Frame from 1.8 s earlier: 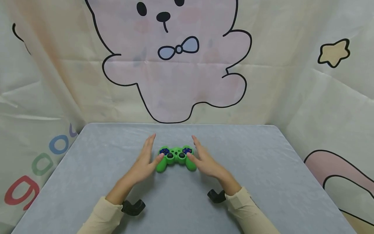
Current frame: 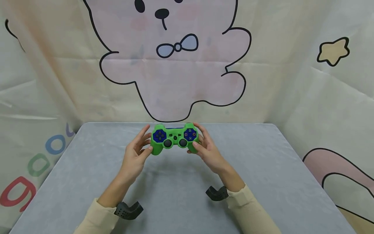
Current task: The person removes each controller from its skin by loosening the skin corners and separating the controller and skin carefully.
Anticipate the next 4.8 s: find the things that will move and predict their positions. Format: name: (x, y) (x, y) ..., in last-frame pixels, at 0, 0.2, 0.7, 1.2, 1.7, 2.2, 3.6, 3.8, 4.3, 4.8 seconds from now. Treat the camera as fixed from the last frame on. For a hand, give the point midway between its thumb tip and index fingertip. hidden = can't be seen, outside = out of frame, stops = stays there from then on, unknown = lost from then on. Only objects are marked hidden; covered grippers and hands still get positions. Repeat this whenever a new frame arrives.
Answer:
blue game controller: (175, 136) (173, 137) (175, 144) (174, 140) (175, 147) (175, 156) (179, 172) (180, 169) (182, 161) (178, 158)
green silicone controller skin: (175, 138) (173, 139) (175, 145) (174, 142) (175, 150) (174, 158) (178, 175) (179, 172) (180, 164) (177, 161)
left hand: (152, 136) (150, 136) (150, 138) (151, 138) (156, 139) (160, 149) (157, 180) (156, 177) (152, 165) (152, 157)
right hand: (195, 132) (194, 133) (191, 140) (194, 138) (192, 143) (191, 148) (195, 159) (197, 157) (199, 153) (195, 153)

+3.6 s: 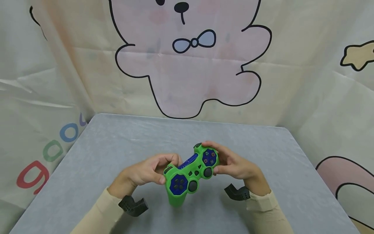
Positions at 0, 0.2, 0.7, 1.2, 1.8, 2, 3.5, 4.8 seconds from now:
blue game controller: (193, 169) (195, 166) (196, 159) (191, 156) (189, 156) (189, 153) (186, 141) (191, 157)
green silicone controller skin: (192, 172) (193, 170) (194, 161) (190, 158) (188, 159) (188, 156) (186, 143) (191, 160)
left hand: (171, 176) (169, 173) (165, 160) (165, 152) (166, 149) (163, 145) (173, 140) (178, 156)
right hand: (209, 158) (211, 156) (213, 151) (208, 152) (206, 152) (206, 149) (206, 137) (215, 151)

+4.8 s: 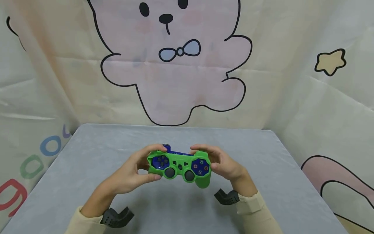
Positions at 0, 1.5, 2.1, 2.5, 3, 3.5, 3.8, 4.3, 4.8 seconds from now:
blue game controller: (179, 163) (178, 172) (177, 175) (172, 175) (170, 163) (171, 159) (174, 158) (174, 154) (177, 151)
green silicone controller skin: (179, 166) (178, 176) (177, 178) (172, 178) (170, 166) (170, 163) (173, 162) (174, 156) (177, 154)
left hand: (166, 164) (167, 165) (165, 168) (160, 168) (155, 160) (155, 158) (158, 160) (159, 156) (163, 155)
right hand: (202, 157) (202, 181) (205, 182) (202, 181) (204, 169) (203, 166) (204, 158) (206, 147) (205, 141)

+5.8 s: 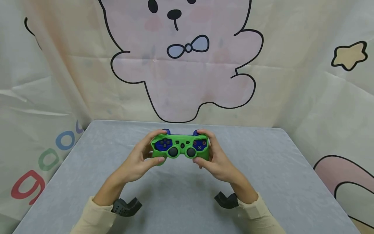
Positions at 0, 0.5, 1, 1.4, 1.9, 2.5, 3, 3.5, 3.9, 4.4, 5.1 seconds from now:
blue game controller: (182, 144) (190, 135) (186, 135) (186, 133) (179, 139) (176, 141) (180, 138) (180, 138) (188, 132) (188, 132) (194, 130)
green silicone controller skin: (182, 146) (189, 136) (186, 137) (185, 135) (178, 142) (176, 144) (179, 141) (179, 140) (187, 134) (187, 134) (193, 132)
left hand: (168, 145) (163, 137) (162, 134) (171, 141) (170, 150) (162, 148) (170, 151) (156, 132) (168, 148) (164, 150) (169, 151)
right hand: (198, 146) (205, 137) (202, 138) (200, 139) (192, 145) (189, 147) (194, 143) (195, 142) (203, 136) (203, 136) (209, 134)

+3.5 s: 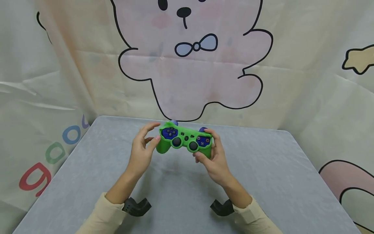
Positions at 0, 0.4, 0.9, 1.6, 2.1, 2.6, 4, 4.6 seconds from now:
blue game controller: (186, 136) (195, 131) (195, 131) (201, 129) (197, 130) (195, 134) (196, 136) (184, 146)
green silicone controller skin: (186, 139) (194, 133) (194, 133) (200, 131) (196, 133) (194, 136) (196, 137) (184, 149)
left hand: (162, 130) (174, 146) (170, 149) (175, 150) (173, 136) (175, 142) (179, 149) (169, 140)
right hand: (202, 141) (210, 136) (210, 136) (216, 133) (213, 135) (209, 138) (211, 137) (198, 149)

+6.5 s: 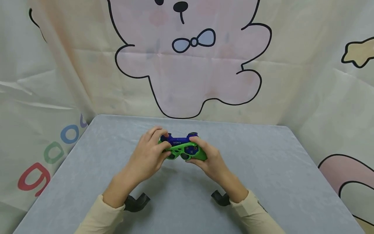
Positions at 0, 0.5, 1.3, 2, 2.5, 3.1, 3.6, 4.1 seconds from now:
blue game controller: (180, 146) (181, 144) (178, 147) (185, 139) (180, 136) (182, 141) (184, 143) (182, 137)
green silicone controller skin: (181, 151) (181, 149) (179, 151) (184, 142) (180, 140) (182, 145) (183, 147) (181, 140)
left hand: (172, 152) (174, 154) (177, 154) (168, 133) (170, 139) (173, 143) (174, 145) (171, 138)
right hand: (191, 152) (192, 146) (185, 151) (198, 142) (205, 135) (208, 146) (211, 151) (209, 147)

